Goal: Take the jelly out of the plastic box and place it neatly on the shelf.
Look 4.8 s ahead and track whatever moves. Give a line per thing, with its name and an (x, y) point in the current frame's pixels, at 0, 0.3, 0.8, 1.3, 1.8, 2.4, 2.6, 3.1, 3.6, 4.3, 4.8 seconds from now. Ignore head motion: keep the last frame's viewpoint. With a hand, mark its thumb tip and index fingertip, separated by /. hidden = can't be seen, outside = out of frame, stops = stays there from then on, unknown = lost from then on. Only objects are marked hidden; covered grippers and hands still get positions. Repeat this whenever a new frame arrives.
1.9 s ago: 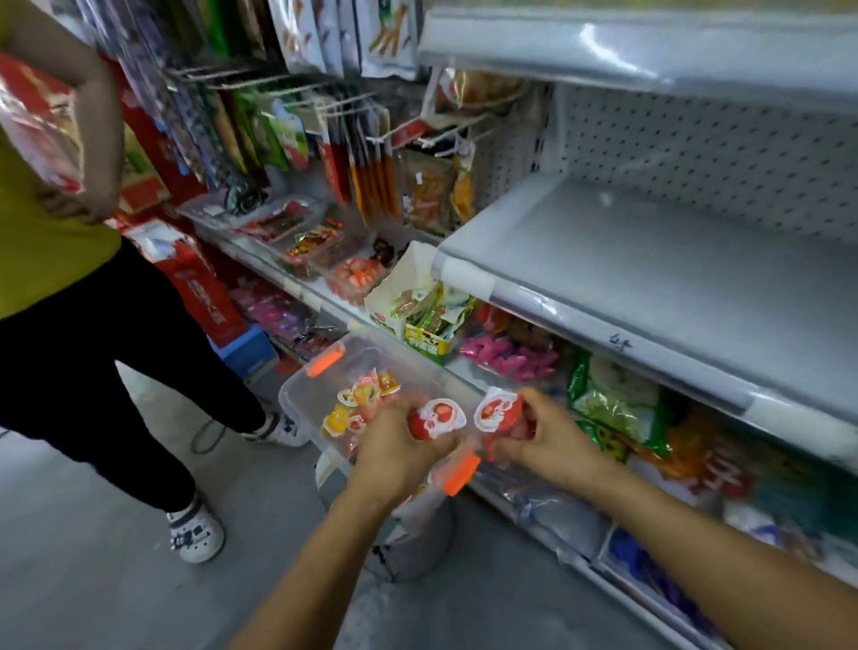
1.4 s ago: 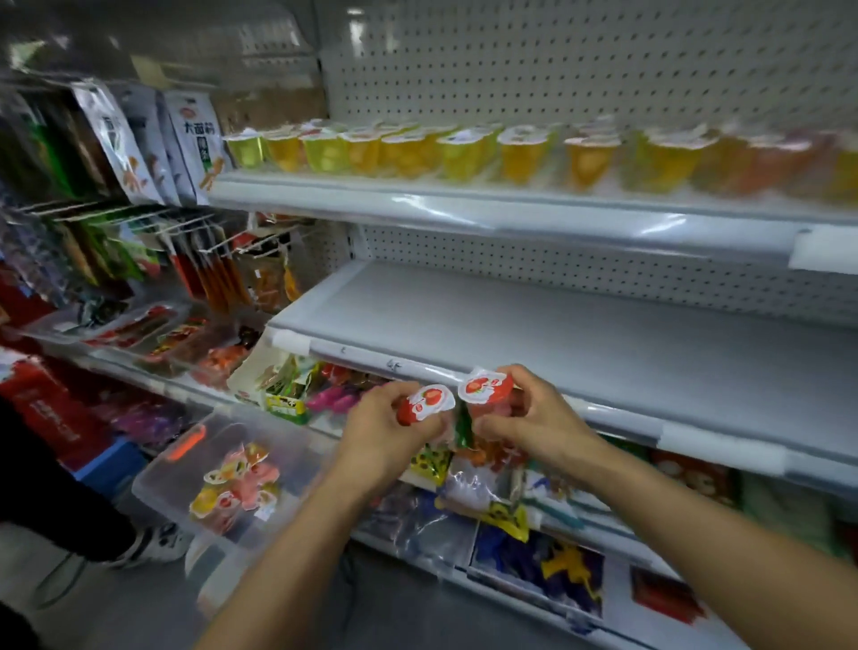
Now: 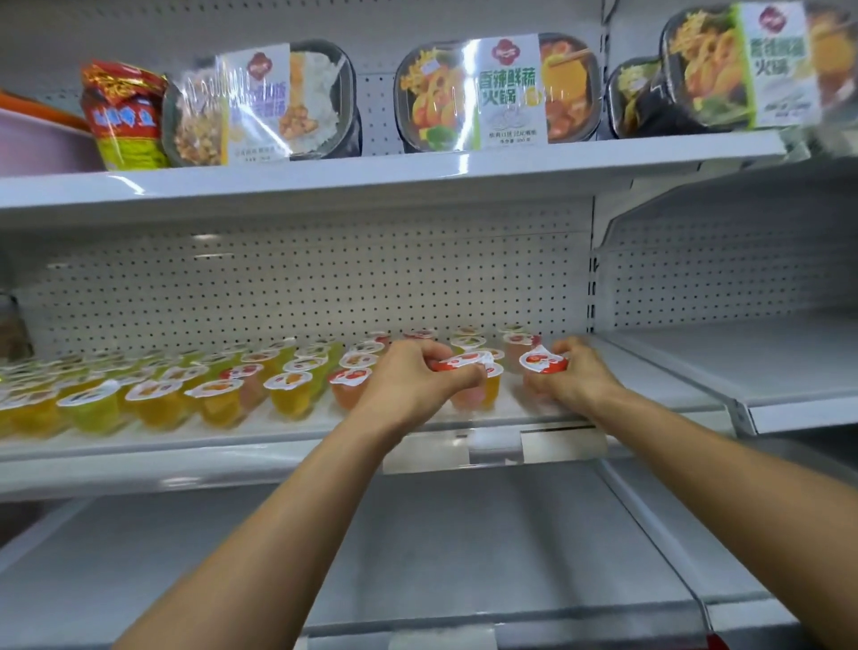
pink jelly cup: (465, 375) (471, 366) (513, 358) (558, 355) (547, 379) stops
left hand: (490, 368)/(466, 379) (496, 359)/(479, 366) (538, 348)/(521, 354) (584, 348)/(547, 334) (524, 352)/(507, 346) (522, 379)/(499, 361) (488, 425)/(460, 395) outside/(81, 606) outside outside outside
right hand: (520, 387)/(545, 356) (516, 377)/(535, 352) (547, 353)/(553, 320) (558, 382)/(547, 363) (536, 406)/(534, 372) (572, 368)/(576, 338) (560, 387)/(548, 342) (203, 597)/(175, 533) outside outside outside

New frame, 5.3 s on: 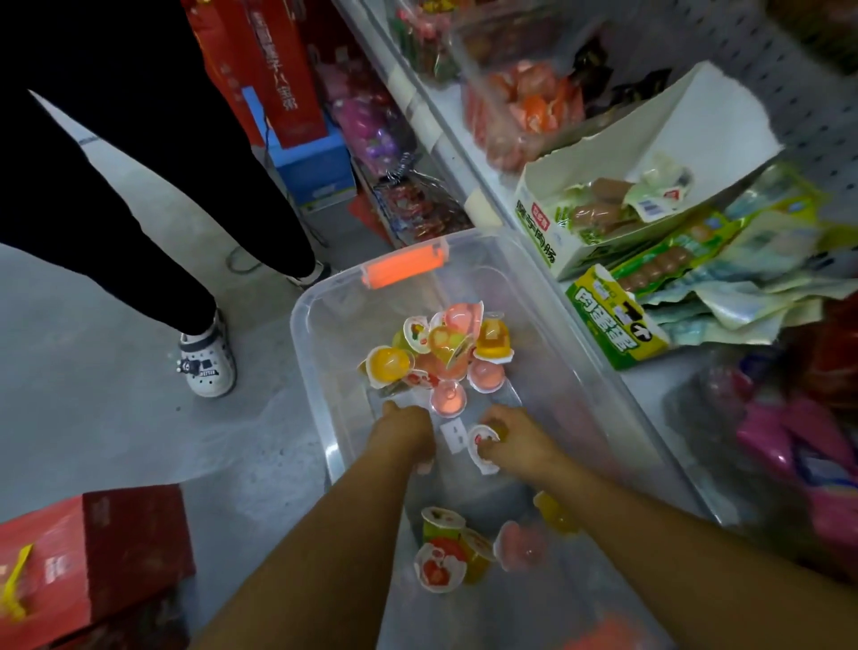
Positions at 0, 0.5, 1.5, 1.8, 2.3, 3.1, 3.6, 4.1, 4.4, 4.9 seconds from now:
yellow jelly cup: (485, 448) (620, 592) hidden hidden hidden hidden hidden hidden hidden hidden
left hand: (432, 458)/(424, 436) (500, 551)/(511, 526) unknown
right hand: (478, 443)/(481, 431) (591, 560)/(580, 555) unknown

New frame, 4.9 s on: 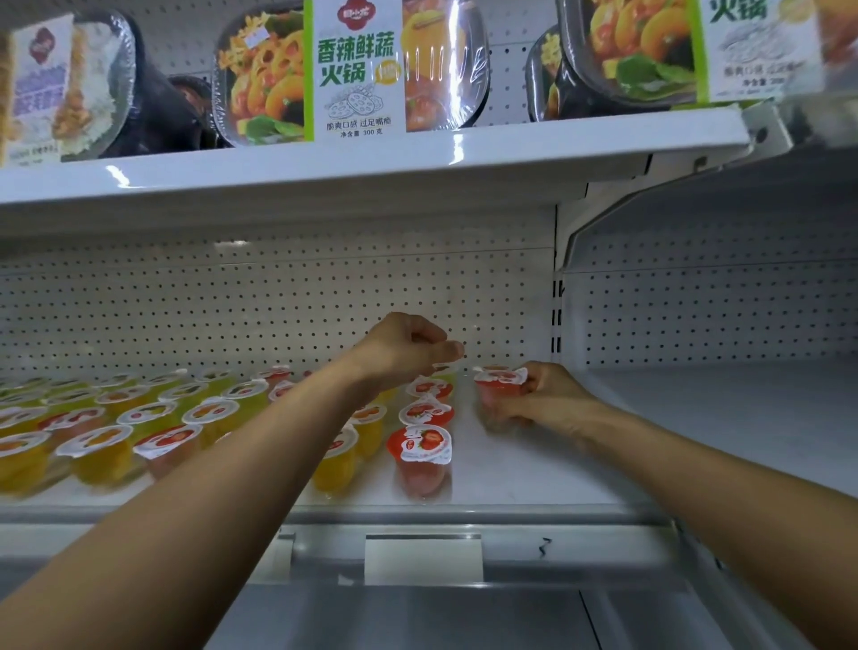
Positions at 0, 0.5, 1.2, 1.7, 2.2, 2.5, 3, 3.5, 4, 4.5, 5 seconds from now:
left hand: (464, 346)/(449, 342) (455, 355)/(442, 348) (268, 430)/(236, 362) outside outside outside outside outside outside outside outside
right hand: (485, 413)/(486, 402) (490, 426)/(487, 414) (345, 399)/(338, 337) outside outside outside outside outside outside outside outside

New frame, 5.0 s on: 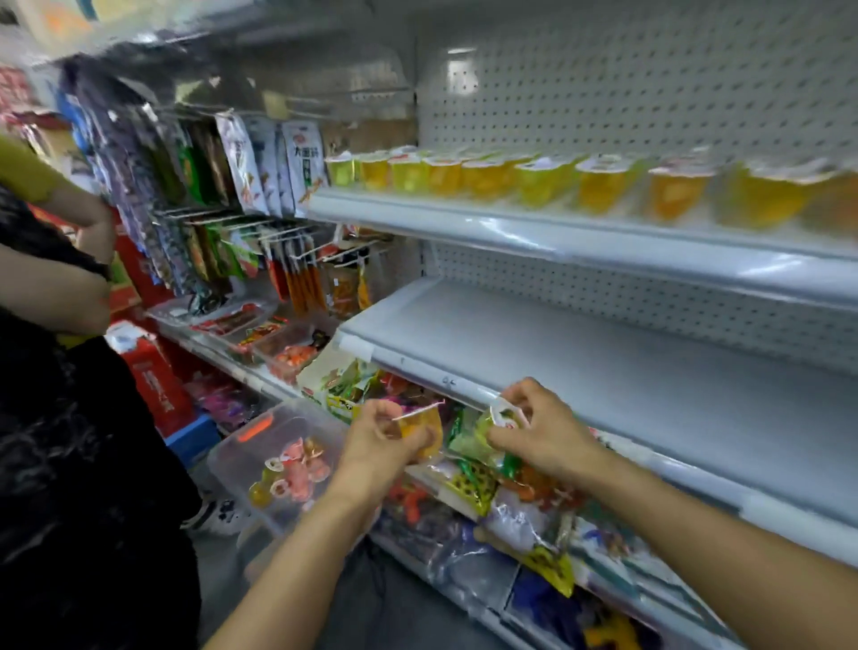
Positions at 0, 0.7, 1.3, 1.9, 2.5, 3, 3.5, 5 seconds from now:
green jelly cup: (499, 422) outside outside outside outside stops
yellow jelly cup: (420, 429) outside outside outside outside outside outside hidden
left hand: (428, 440)/(402, 421) outside outside outside outside outside outside (343, 423)/(342, 426)
right hand: (484, 432)/(498, 402) outside outside outside outside outside outside (428, 440)/(424, 424)

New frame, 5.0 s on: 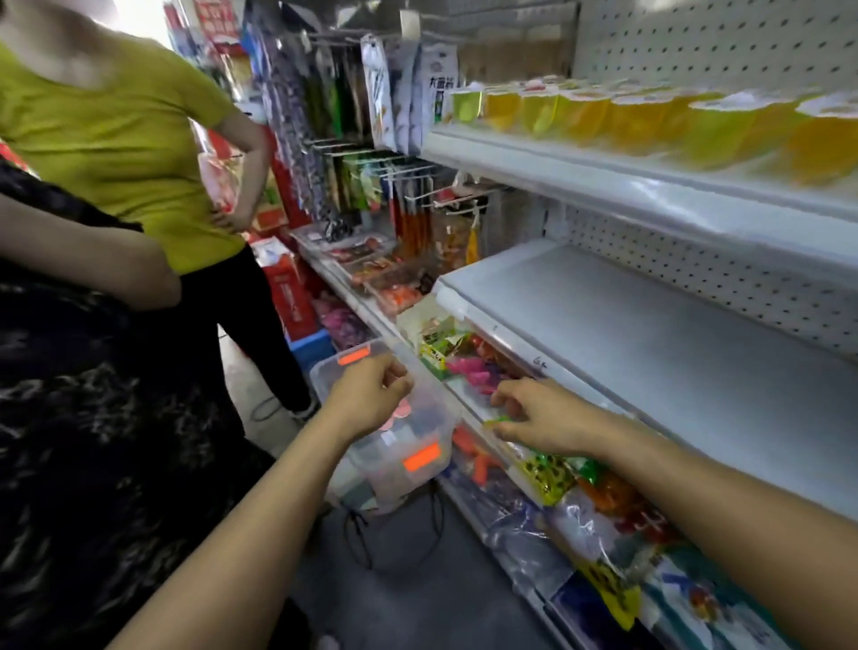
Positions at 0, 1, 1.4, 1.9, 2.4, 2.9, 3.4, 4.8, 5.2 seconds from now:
pink jelly cup: hidden (409, 457) (411, 471) (409, 407) (449, 414) (801, 469) hidden hidden hidden
pink jelly cup: hidden hidden hidden (383, 413) (382, 420) (637, 446) hidden hidden hidden
left hand: (408, 382)/(406, 385) (387, 466)/(379, 449) (383, 471)/(381, 456) (380, 401)/(384, 411) (388, 402)/(372, 417) (679, 401)/(645, 432) unknown
right hand: (489, 425)/(492, 406) (407, 453)/(410, 449) (413, 464)/(412, 459) (400, 408)/(412, 414) (428, 410)/(441, 419) (768, 460)/(773, 435) unknown

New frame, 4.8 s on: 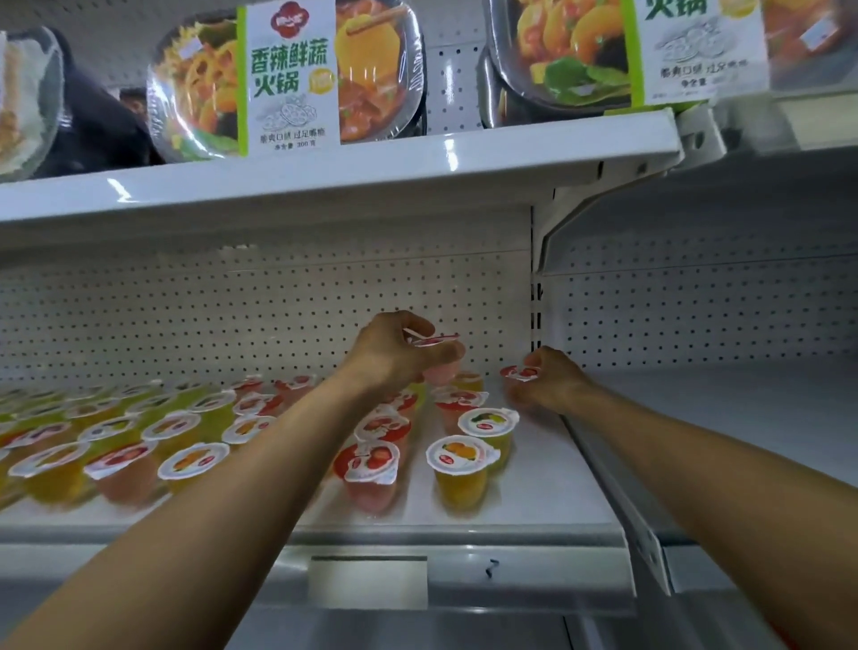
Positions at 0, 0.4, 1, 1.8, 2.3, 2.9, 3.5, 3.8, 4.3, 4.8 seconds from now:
pink jelly cup: (438, 358) (460, 352) (535, 377) (540, 411) (540, 411) (540, 411) hidden hidden hidden hidden
left hand: (463, 343)/(436, 329) (487, 338)/(456, 320) (531, 320)/(515, 330) (511, 358)/(497, 338) (553, 543)/(515, 439) outside outside outside outside outside
right hand: (505, 387)/(520, 372) (506, 362)/(506, 324) (541, 389)/(540, 376) (550, 422)/(572, 378) (670, 568)/(649, 482) outside outside outside outside outside

